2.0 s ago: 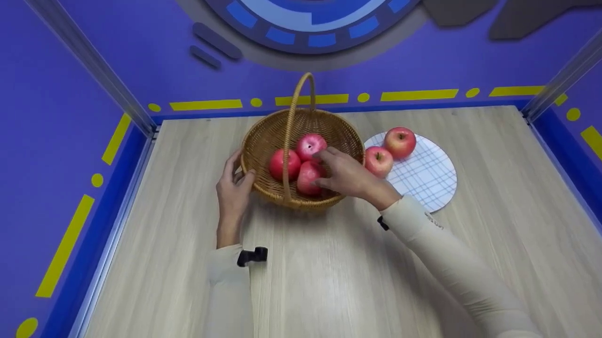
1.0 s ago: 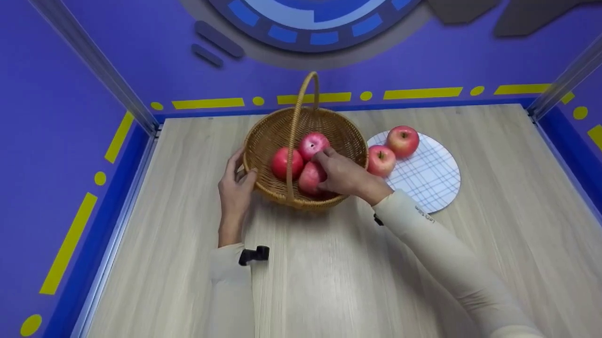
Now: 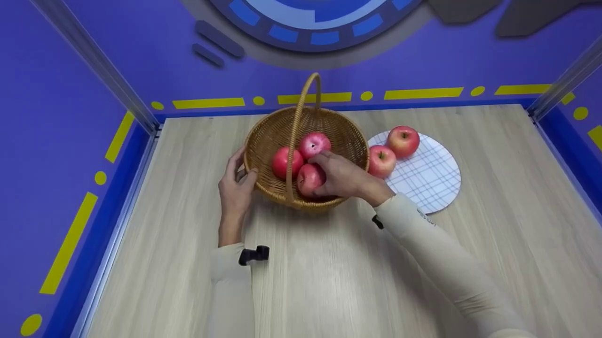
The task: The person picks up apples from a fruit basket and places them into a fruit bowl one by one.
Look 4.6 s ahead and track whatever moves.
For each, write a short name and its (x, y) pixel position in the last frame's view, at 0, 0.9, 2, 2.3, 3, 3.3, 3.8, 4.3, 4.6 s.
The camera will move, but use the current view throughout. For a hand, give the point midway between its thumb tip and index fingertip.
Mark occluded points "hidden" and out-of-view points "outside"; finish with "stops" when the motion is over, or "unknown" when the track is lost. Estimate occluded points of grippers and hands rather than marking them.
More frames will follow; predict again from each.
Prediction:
red apple: (312, 180) (318, 164) (353, 153) (368, 153) (404, 149) (413, 151) (422, 158) (418, 165) (416, 167)
right hand: (312, 182) (320, 166) (360, 157) (376, 156) (412, 153) (421, 155) (429, 160) (427, 165) (425, 168)

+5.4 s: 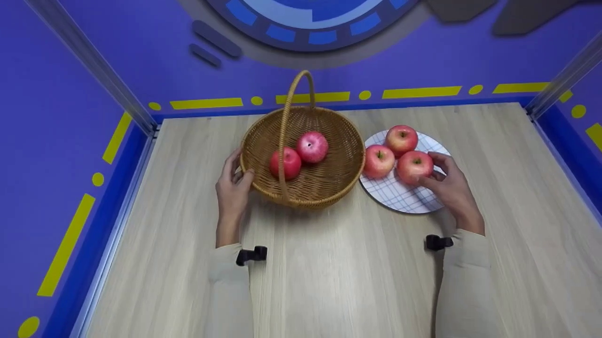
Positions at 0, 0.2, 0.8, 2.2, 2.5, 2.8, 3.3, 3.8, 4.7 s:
pinkish-red apple: (311, 146) (311, 146) (311, 146) (311, 146) (311, 146) (311, 146) (311, 146) (311, 146) (325, 167)
right hand: (426, 170) (424, 170) (422, 170) (419, 152) (408, 150) (387, 152) (353, 160) (353, 171) (327, 172)

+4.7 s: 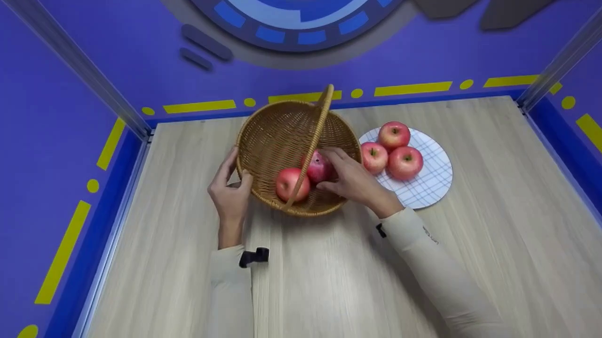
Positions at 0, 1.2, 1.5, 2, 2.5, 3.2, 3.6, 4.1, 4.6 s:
pinkish-red apple: (319, 166) (316, 159) (318, 159) (325, 155) (333, 154) (350, 149) (364, 147) (382, 142) (407, 138)
right hand: (321, 171) (319, 161) (321, 161) (330, 159) (338, 157) (357, 152) (371, 149) (390, 146) (413, 140)

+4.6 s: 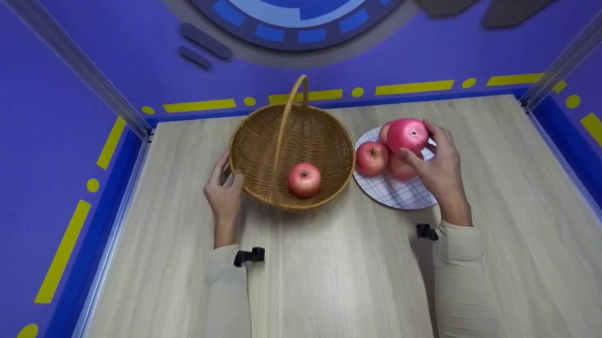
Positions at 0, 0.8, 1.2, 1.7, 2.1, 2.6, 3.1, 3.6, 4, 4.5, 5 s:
pinkish-red apple: (407, 137) (435, 135) (440, 137) (437, 140) (436, 143) (432, 147) stops
right hand: (414, 140) (444, 137) (449, 139) (447, 142) (444, 145) (442, 147) (442, 147) (450, 141) (441, 136) (410, 142) (373, 149)

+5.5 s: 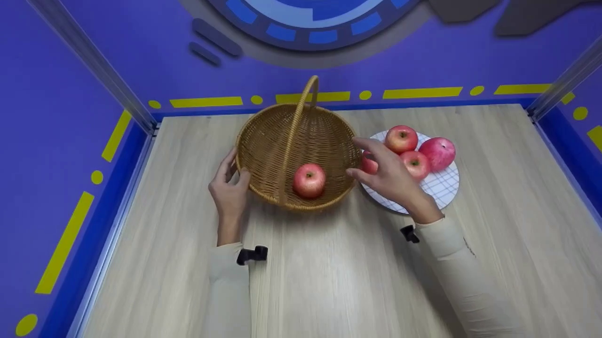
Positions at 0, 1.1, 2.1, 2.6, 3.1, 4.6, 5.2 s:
red apple: (309, 180) (310, 180) (309, 182) (309, 183) (310, 179) (360, 166) (399, 169)
right hand: (354, 160) (316, 179) (312, 182) (311, 184) (310, 180) (362, 172) (404, 174)

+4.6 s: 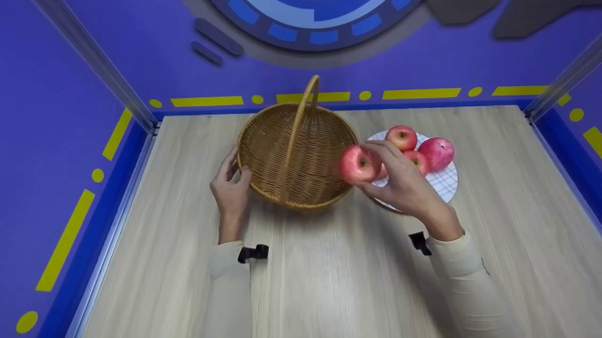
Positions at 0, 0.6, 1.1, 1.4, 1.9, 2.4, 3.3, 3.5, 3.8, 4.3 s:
red apple: (360, 165) (399, 169) (429, 171) (438, 173) (447, 175) (449, 178) (445, 182) stops
right hand: (362, 171) (404, 173) (433, 176) (441, 177) (450, 178) stops

